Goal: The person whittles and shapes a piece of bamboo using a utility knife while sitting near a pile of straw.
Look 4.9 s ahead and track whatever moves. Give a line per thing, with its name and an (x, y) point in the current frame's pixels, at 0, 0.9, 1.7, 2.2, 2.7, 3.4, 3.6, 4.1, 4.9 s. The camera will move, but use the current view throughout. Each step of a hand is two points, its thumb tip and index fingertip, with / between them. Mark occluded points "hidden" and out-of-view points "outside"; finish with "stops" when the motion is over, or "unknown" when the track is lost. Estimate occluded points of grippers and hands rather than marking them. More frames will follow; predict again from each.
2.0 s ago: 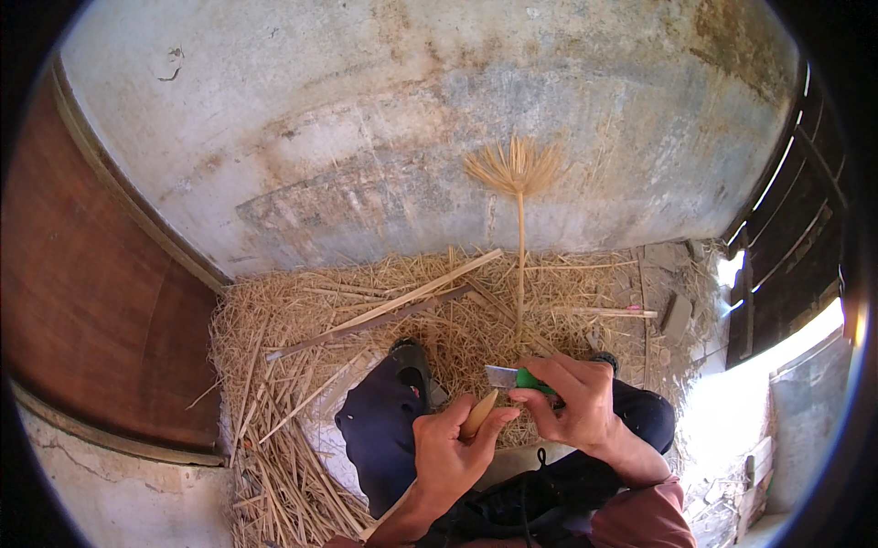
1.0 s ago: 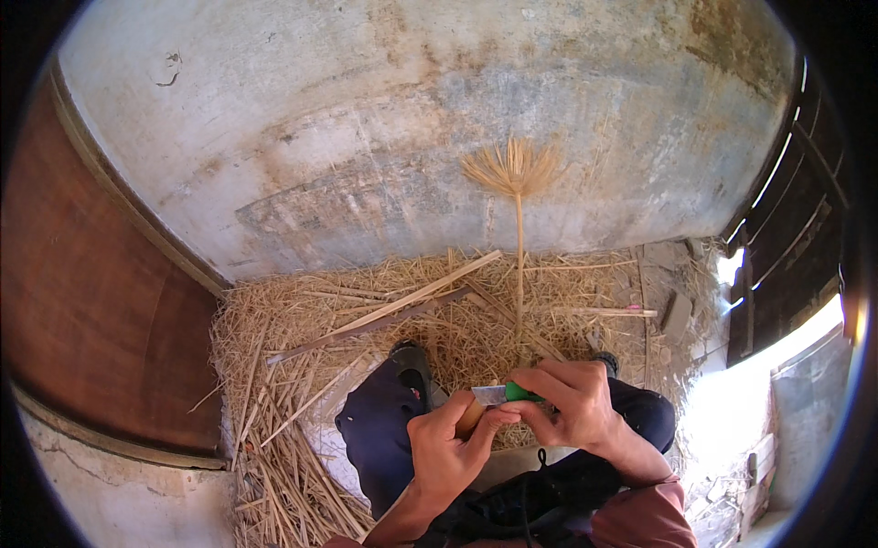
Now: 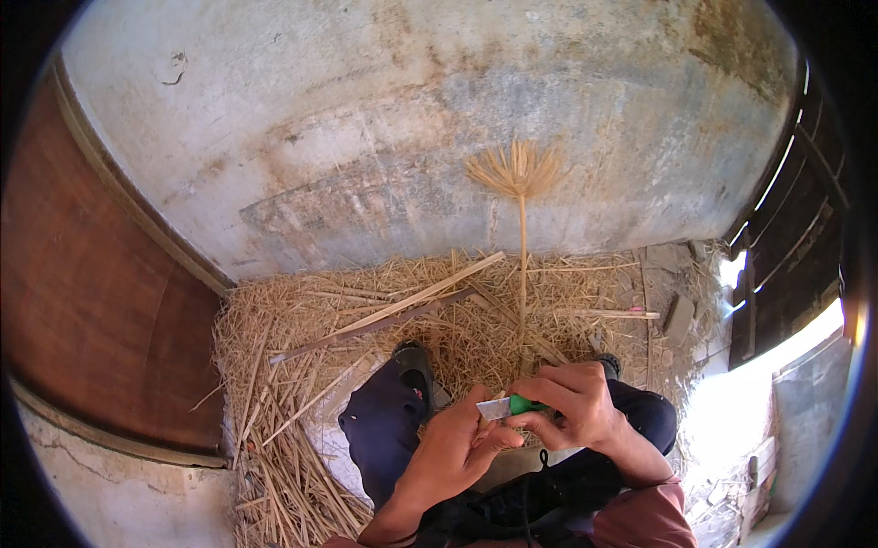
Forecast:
left hand: (523, 433)/(494, 417) (512, 408)/(493, 403) (519, 408)/(500, 421) (516, 415)/(492, 418) (519, 416)/(498, 421) stops

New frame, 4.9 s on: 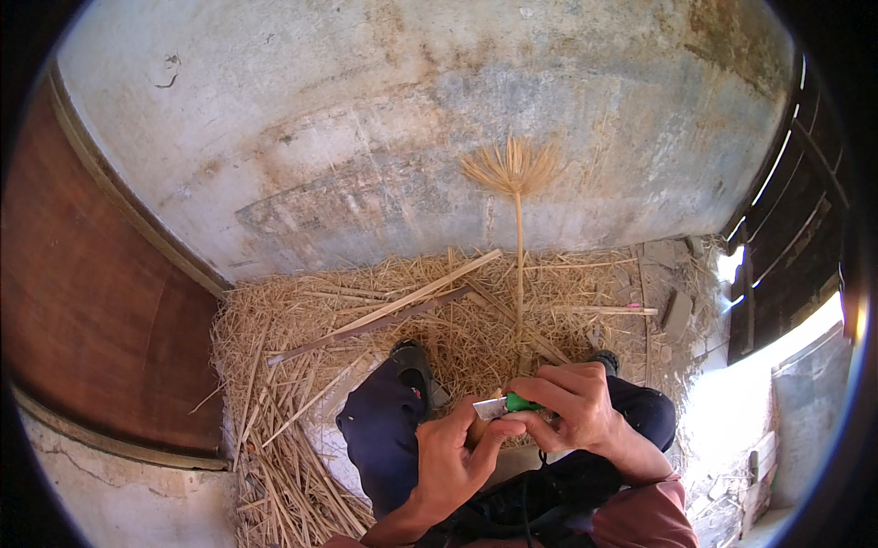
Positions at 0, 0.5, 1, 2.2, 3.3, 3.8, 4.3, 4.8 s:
green utility knife: (519, 403) (527, 389) (535, 355) (502, 388) (525, 382) (554, 326) (512, 391) (560, 339)
pointed bamboo stick: (475, 433) (478, 425) (469, 410) (457, 419) (466, 418) (481, 435) (463, 426) (469, 422)
left hand: (519, 419)/(490, 423) (511, 413)/(489, 441) (490, 391)/(475, 382) (473, 412)/(479, 396) (485, 411)/(477, 402) (494, 428)/(488, 410) (492, 415)/(474, 404) (488, 423)/(476, 402)
right hand: (508, 419)/(514, 387) (509, 405)/(518, 377) (534, 364)/(541, 350) (491, 406)/(496, 377) (510, 396)/(521, 369) (530, 338)/(542, 323) (498, 410)/(508, 381) (537, 350)/(545, 329)

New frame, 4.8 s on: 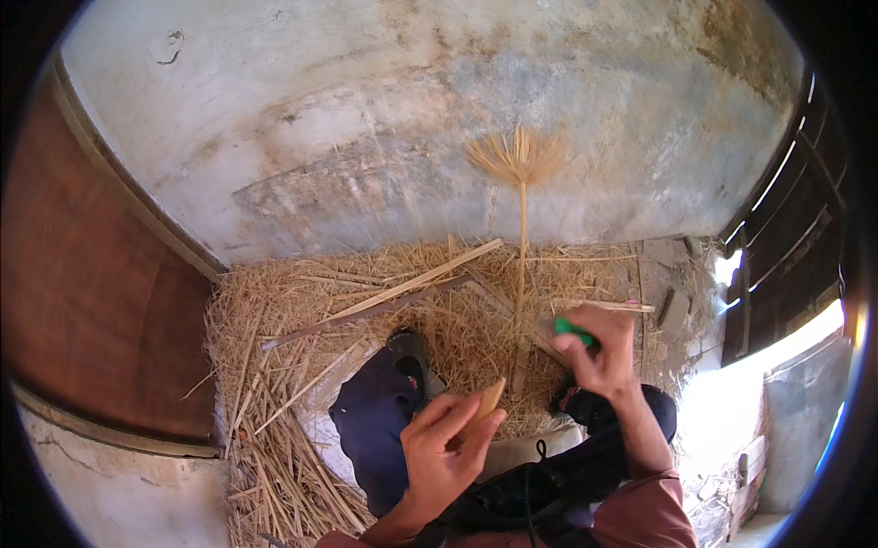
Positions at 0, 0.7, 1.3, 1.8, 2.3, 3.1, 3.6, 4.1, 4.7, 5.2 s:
green utility knife: (571, 330) (560, 304) (511, 378) (586, 297) (513, 380) (558, 330) (509, 379) (580, 287) (518, 384) (517, 366)
pointed bamboo stick: (476, 414) (490, 422) (472, 402) (472, 407) (467, 405) (472, 400) (470, 399) (451, 412) (467, 406) (465, 392)
left hand: (496, 415)/(484, 393) (502, 422)/(503, 404) (491, 396)/(484, 386) (479, 411)/(490, 395) (483, 395)/(477, 414) (471, 386)/(495, 395) (482, 394)/(478, 394) (466, 401)/(468, 385) (485, 400)/(477, 387) (474, 395)/(468, 374)
right hand: (547, 341)/(556, 319) (550, 312)/(556, 302) (498, 394)/(506, 369) (570, 301)/(575, 298) (496, 398)/(508, 371) (539, 338)/(543, 326) (493, 395)/(506, 369) (564, 294)/(574, 287) (500, 404)/(512, 372) (499, 383)/(514, 358)

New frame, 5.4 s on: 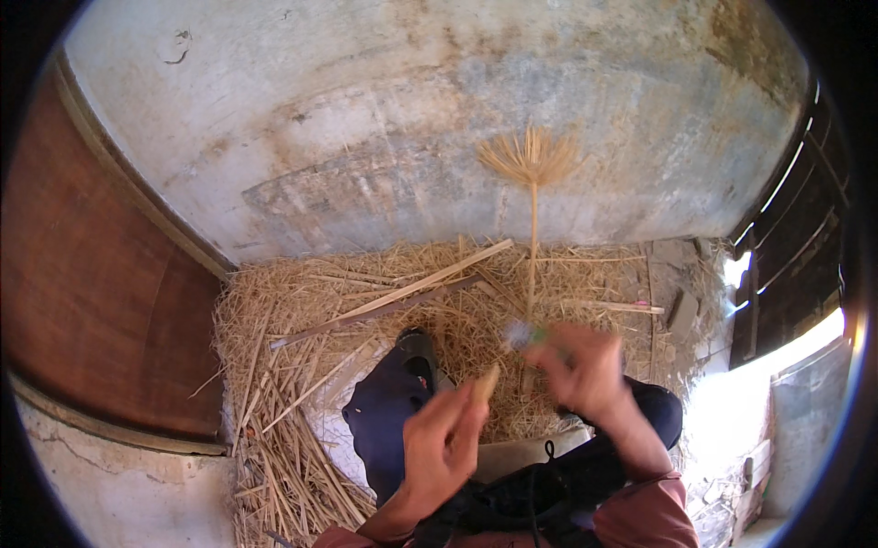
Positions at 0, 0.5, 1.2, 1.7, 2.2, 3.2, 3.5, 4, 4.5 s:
green utility knife: (540, 336) (576, 333) (641, 367) (586, 403) (614, 391) (562, 391) (512, 410) (545, 380) (503, 405)
pointed bamboo stick: (475, 400) (457, 403) (453, 432) (465, 463) (485, 463) (461, 433) (459, 438) (455, 427) (463, 426)
left hand: (492, 414)/(489, 390) (452, 394)/(458, 349) (447, 422)/(477, 383) (459, 458)/(479, 417) (490, 465)/(511, 455) (473, 431)/(478, 424) (481, 427)/(474, 412) (469, 428)/(465, 411) (477, 417)/(473, 395)
right hand: (540, 339)/(553, 324) (567, 339)/(572, 320) (658, 356)/(637, 349) (602, 375)/(580, 394) (611, 397)/(595, 386) (536, 401)/(549, 375) (491, 428)/(507, 396) (519, 392)/(535, 365) (482, 422)/(499, 389)

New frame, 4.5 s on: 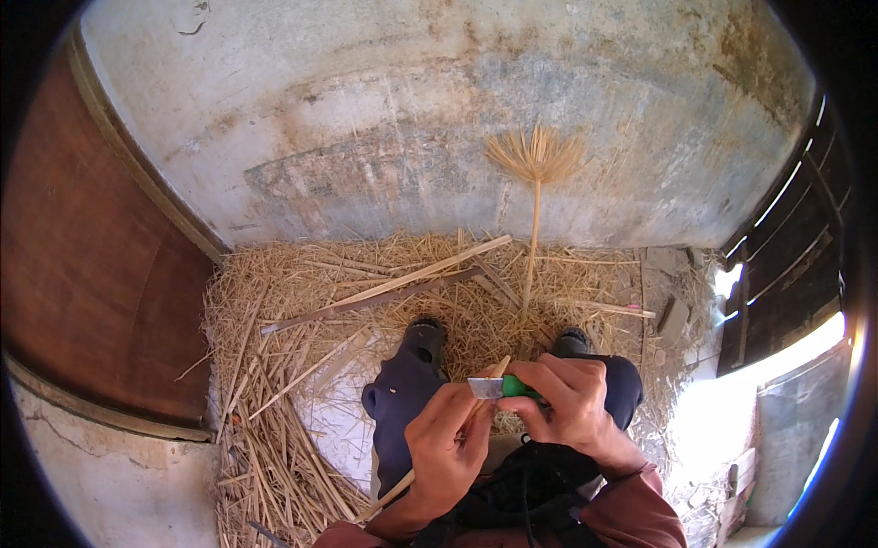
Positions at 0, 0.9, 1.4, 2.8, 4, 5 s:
green utility knife: (516, 388) (533, 382) (524, 385) (526, 387) (524, 395) (526, 386)
left hand: (489, 400)/(487, 377) (492, 398)/(487, 375) (521, 404)/(489, 383) (515, 400)/(496, 399) (527, 416)/(499, 397) (521, 400)/(499, 396)
right hand: (494, 404)/(513, 372) (513, 404)/(523, 366) (506, 404)/(517, 371) (505, 405)/(521, 371) (503, 413)/(520, 379) (506, 400)/(523, 367)

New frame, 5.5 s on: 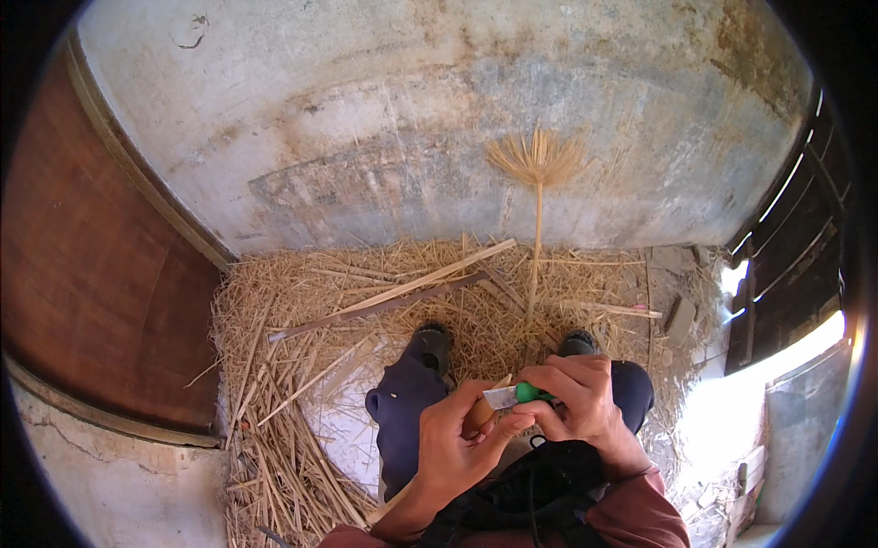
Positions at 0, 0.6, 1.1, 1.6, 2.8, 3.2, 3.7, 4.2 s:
green utility knife: (528, 393) (529, 387) (532, 384) (539, 355) (522, 388) (514, 398) stops
pointed bamboo stick: (475, 418) (477, 415) (480, 429) (490, 392) (470, 416) stops
left hand: (528, 413)/(501, 397) (525, 402)/(503, 404) (523, 406)/(497, 423) (504, 390)/(477, 374) (506, 409)/(493, 406) (521, 422)/(487, 403) (517, 414)/(492, 405) (525, 411)/(492, 397)
right hand: (508, 409)/(523, 376) (507, 405)/(524, 371) (510, 398)/(528, 368) (526, 366)/(532, 336) (505, 408)/(515, 374) (504, 413)/(508, 378) stops

